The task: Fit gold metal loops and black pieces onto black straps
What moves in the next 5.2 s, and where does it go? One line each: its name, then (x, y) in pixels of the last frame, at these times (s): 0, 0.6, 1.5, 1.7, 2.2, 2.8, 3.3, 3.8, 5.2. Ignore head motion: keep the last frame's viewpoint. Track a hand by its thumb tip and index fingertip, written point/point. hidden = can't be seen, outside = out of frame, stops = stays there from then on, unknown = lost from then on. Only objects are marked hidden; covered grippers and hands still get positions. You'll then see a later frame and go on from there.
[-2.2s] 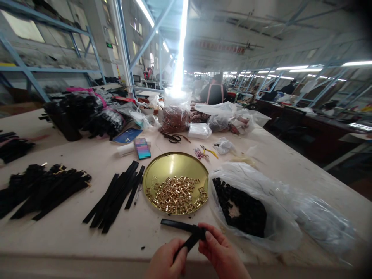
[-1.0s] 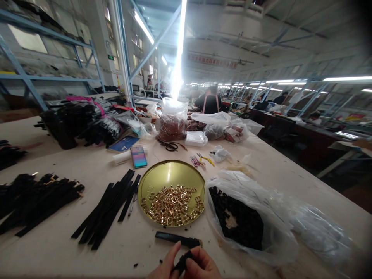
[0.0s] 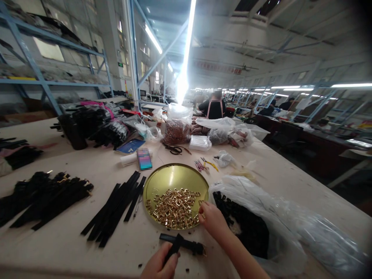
black strap: (174, 249) (177, 255) (180, 261) (180, 262) (182, 266) (187, 274) (191, 270) (191, 270) (188, 268)
gold metal buckle loop: (201, 204) (188, 260) (192, 267) (191, 265) (195, 258) (193, 262) (187, 272) (188, 272) (183, 277)
left hand: (178, 254)/(179, 257) (184, 264)/(184, 262) (187, 267)/(192, 269) (184, 269)/(191, 270) (184, 267)/(185, 276) outside (190, 275)/outside (191, 276)/outside (185, 277)/outside
right hand: (202, 215)/(199, 216) (186, 262)/(185, 268) outside/(179, 259) outside/(182, 257) (198, 258)/(196, 255) (197, 263)/(197, 259) (196, 264)/(192, 276) (192, 268)/(190, 274) outside/(186, 275)

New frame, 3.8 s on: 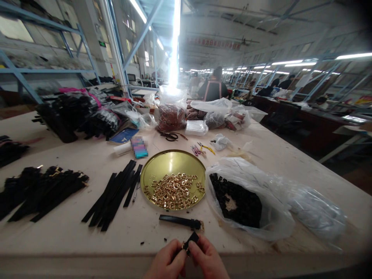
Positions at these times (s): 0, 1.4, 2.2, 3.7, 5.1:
left hand: (188, 249)/(185, 261) (182, 251)/(181, 258) (184, 246)/(181, 259) (184, 254)/(183, 263) (182, 245)/(179, 261)
right hand: (189, 243)/(188, 248) (186, 254)/(184, 249) (182, 251)/(182, 249) (189, 242)/(187, 243) (178, 255)/(178, 246)

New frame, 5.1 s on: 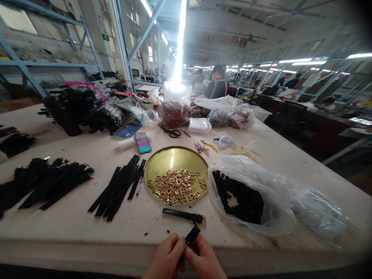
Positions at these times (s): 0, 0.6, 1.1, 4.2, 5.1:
small black keeper loop: hidden hidden hidden (219, 217) (194, 234)
left hand: (184, 237)/(182, 251) (182, 239)/(181, 253) (188, 244)/(185, 255) unknown
right hand: (181, 245)/(181, 237) (189, 241)/(185, 241) (190, 238)/(186, 239) (221, 214)/(221, 215) (191, 238)/(192, 237)

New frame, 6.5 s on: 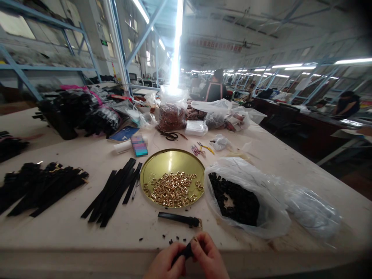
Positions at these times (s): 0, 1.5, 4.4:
black strap: (184, 253) (183, 264) (173, 224)
gold metal buckle loop: (195, 240) (202, 259) (197, 226)
left hand: (184, 259)/(190, 260) (180, 272)/outside unknown
right hand: (194, 241)/(194, 245) (188, 259)/(186, 258) (204, 224)/(205, 228)

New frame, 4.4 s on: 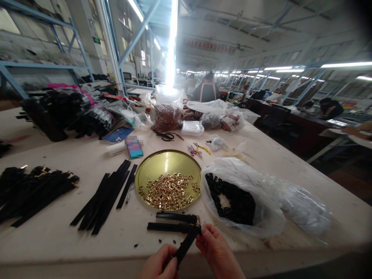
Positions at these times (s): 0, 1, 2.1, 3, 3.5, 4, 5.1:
black strap: (185, 246) (182, 248) (166, 229) (179, 239) (181, 244) (179, 254) (185, 247)
gold metal buckle loop: hidden hidden (191, 188) (187, 243) (191, 234) (186, 247) (188, 240)
right hand: (202, 228)/(203, 231) (191, 242)/(189, 245) (193, 197)/(190, 196) (188, 244)/(185, 232) (193, 234)/(191, 228) (191, 239)/(185, 238) (190, 238)/(187, 233)

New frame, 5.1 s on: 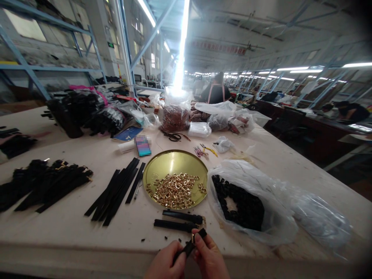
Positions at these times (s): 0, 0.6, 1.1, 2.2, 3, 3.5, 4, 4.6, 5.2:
black strap: (190, 246) (192, 246) (190, 245) hidden (187, 237) (185, 242) (185, 249) (186, 250) (187, 259)
gold metal buckle loop: (194, 239) (188, 250) (186, 248) hidden hidden hidden (185, 251) (182, 245) (187, 245)
small black keeper loop: hidden hidden hidden hidden (197, 226) (190, 239) (190, 243) hidden hidden
right hand: (196, 237)/(193, 232) (196, 239)/(190, 246) (189, 246)/(185, 253) (224, 219)/(219, 217) (202, 224)/(199, 228) (194, 240)/(193, 235) (192, 241)/(188, 242) (191, 255)/(184, 250) (192, 249)/(189, 254)

